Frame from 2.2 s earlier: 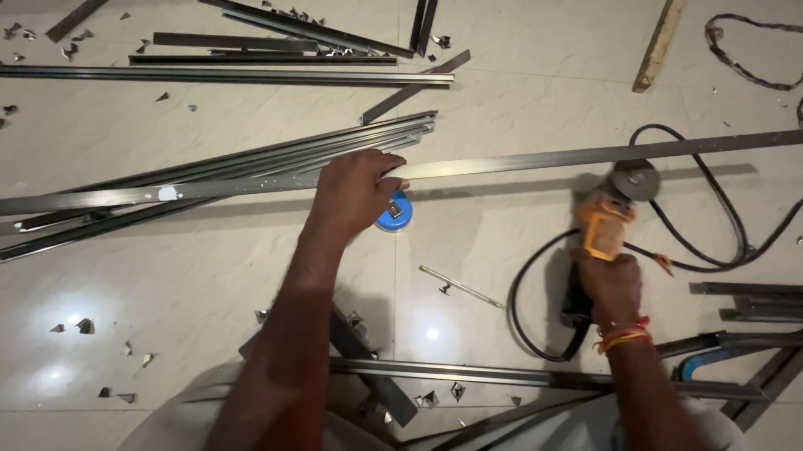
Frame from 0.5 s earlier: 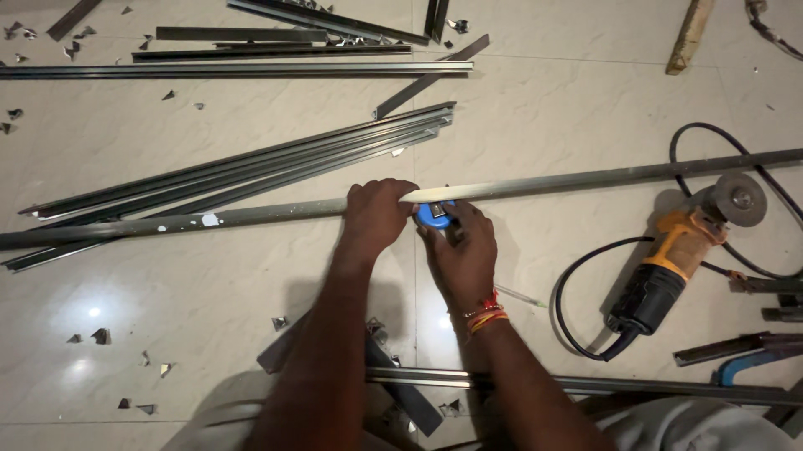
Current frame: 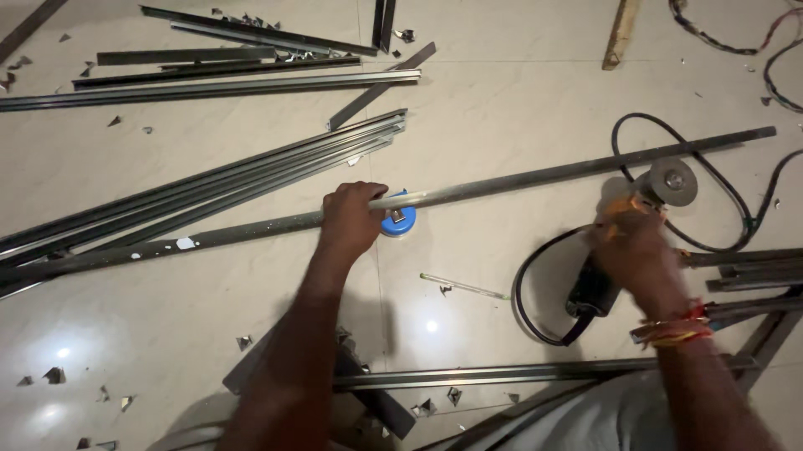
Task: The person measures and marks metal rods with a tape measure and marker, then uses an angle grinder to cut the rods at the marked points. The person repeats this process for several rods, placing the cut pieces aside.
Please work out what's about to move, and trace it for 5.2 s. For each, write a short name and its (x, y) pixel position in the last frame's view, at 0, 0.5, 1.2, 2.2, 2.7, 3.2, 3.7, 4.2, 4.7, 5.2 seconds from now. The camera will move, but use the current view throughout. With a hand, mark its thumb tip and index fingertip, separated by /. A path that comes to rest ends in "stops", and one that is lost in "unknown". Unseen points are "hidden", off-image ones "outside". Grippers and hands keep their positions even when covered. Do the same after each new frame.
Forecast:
orange and black angle grinder: (624, 234) (630, 245) (629, 273) (567, 259) (561, 256) (513, 255) (503, 261) (512, 268) (491, 280) (478, 282)
long metal rod with white paint spots: (345, 215) (341, 216) (330, 221) (330, 221) (330, 221) (330, 213) (338, 221) (344, 233) stops
left hand: (385, 208)/(386, 189) (379, 198)/(373, 177) (526, 366)/(559, 270) (524, 378)/(555, 285) (496, 360)/(507, 264) (383, 206)/(381, 194) (396, 206)/(389, 214) (401, 217)/(401, 206) (408, 224)/(414, 206) (410, 223)/(413, 207)
right hand: (586, 236)/(614, 223) (605, 240)/(601, 248) (630, 249)/(589, 232) (579, 242)/(530, 242) (556, 243)/(535, 243) (498, 262)/(509, 236) (488, 273)/(505, 250) (494, 275)/(512, 252) (474, 289)/(494, 270) (465, 289)/(489, 271)

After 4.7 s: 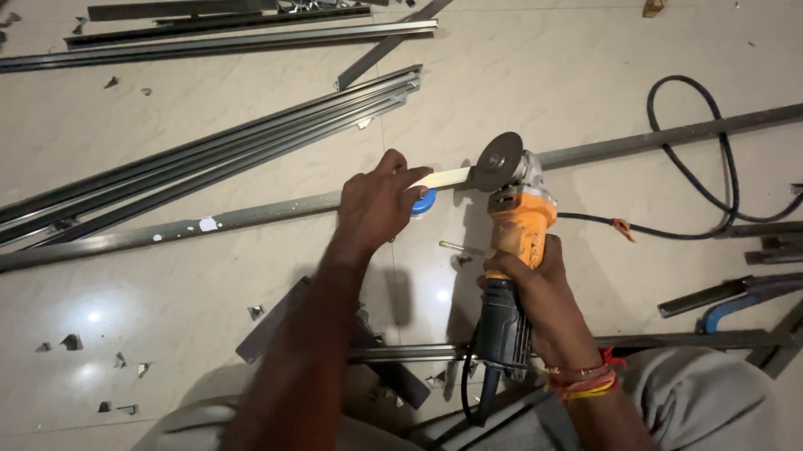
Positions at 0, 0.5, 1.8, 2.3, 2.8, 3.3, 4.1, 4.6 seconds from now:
orange and black angle grinder: (516, 251) (506, 253) (491, 255) stops
right hand: (494, 260)/(516, 240) (485, 260)/(511, 242) (469, 258)/(497, 242) stops

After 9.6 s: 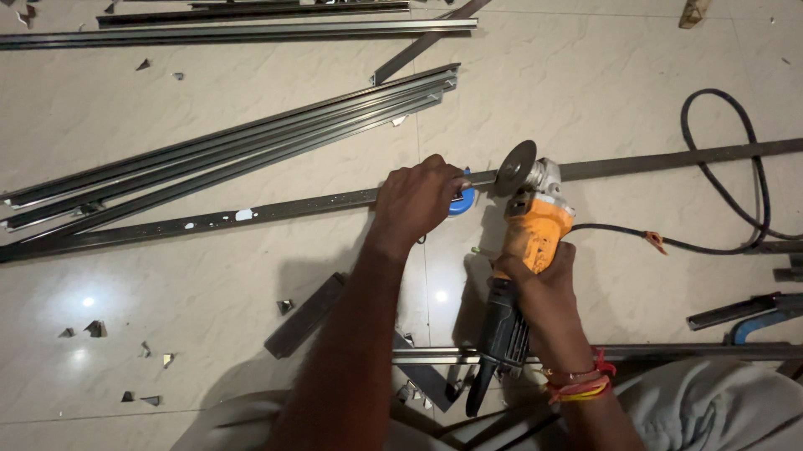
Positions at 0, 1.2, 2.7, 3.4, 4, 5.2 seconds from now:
orange and black angle grinder: (526, 258) (521, 260) (682, 283) (644, 254) (588, 249) (561, 251)
long metal rod with white paint spots: (386, 195) (386, 195) (242, 158) stops
shorter plain metal rod: hidden hidden (605, 29) (242, 209) (256, 198) (272, 246)
left hand: (462, 179)/(459, 178) (459, 174)/(458, 180) (536, 74)/(540, 67) (401, 170)/(404, 169) (421, 206)/(410, 170) (434, 199)/(426, 189)
right hand: (502, 261)/(531, 247) (496, 265)/(526, 248) (667, 279)/(668, 270) (627, 257)/(638, 240) (578, 244)/(571, 231) (549, 247)/(546, 234)

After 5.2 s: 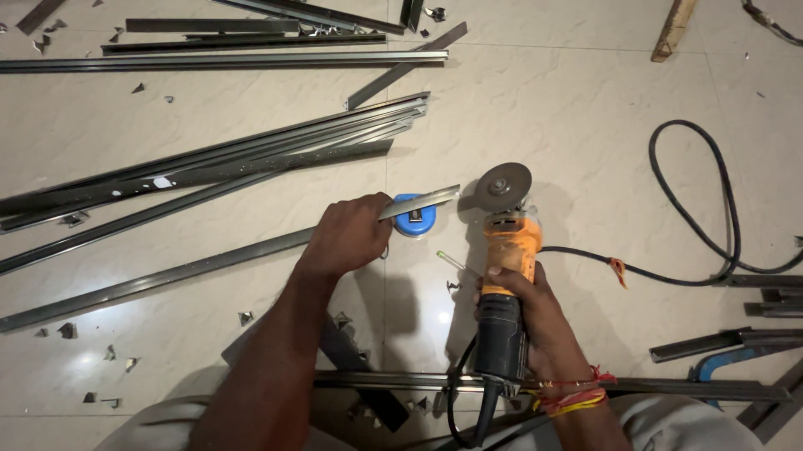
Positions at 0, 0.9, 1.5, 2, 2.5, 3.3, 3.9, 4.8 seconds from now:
orange and black angle grinder: (508, 276) (503, 274) (501, 273) (500, 274) (499, 274) (497, 273) (494, 272) (490, 278)
left hand: (391, 221)/(387, 211) (403, 221)/(399, 205) (404, 217)/(400, 209) stops
right hand: (494, 271)/(498, 258) (488, 270)/(493, 257) (484, 273)/(491, 257) (484, 274)/(491, 259) (483, 273)/(491, 258) (479, 272)/(488, 254) (477, 275)/(484, 257) (473, 283)/(484, 261)

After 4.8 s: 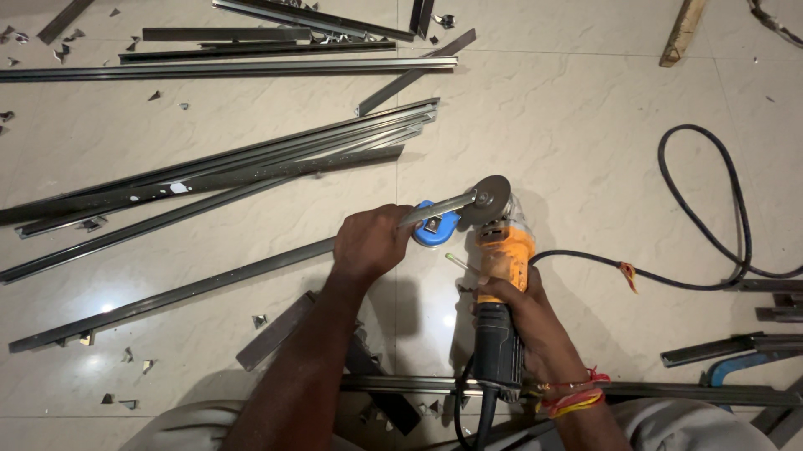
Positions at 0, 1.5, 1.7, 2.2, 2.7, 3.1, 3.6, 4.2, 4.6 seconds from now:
orange and black angle grinder: (501, 282) (590, 255) (589, 254) (588, 208) (578, 209) (582, 218) (587, 221) stops
long metal rod with white paint spots: (205, 183) (205, 183) (205, 183) (205, 183) (159, 186) (120, 226) (174, 260) (185, 265) (184, 261)
shorter plain metal rod: (245, 272) (217, 247) stops
left hand: (416, 223)/(415, 214) (540, 387)/(614, 351) (546, 381)/(616, 350) (421, 201)/(423, 168) (338, 169)/(336, 152) (352, 190)/(341, 175) (381, 231)/(371, 211) (390, 239)/(380, 224) (387, 236)/(379, 222)
right hand: (484, 287)/(494, 265) (589, 251)/(554, 260) (586, 245)/(552, 254) (598, 195)/(560, 200) (585, 201)/(556, 195) (589, 204)/(558, 206) (569, 227)/(571, 235) (569, 243)/(586, 240) (573, 241)/(585, 241)

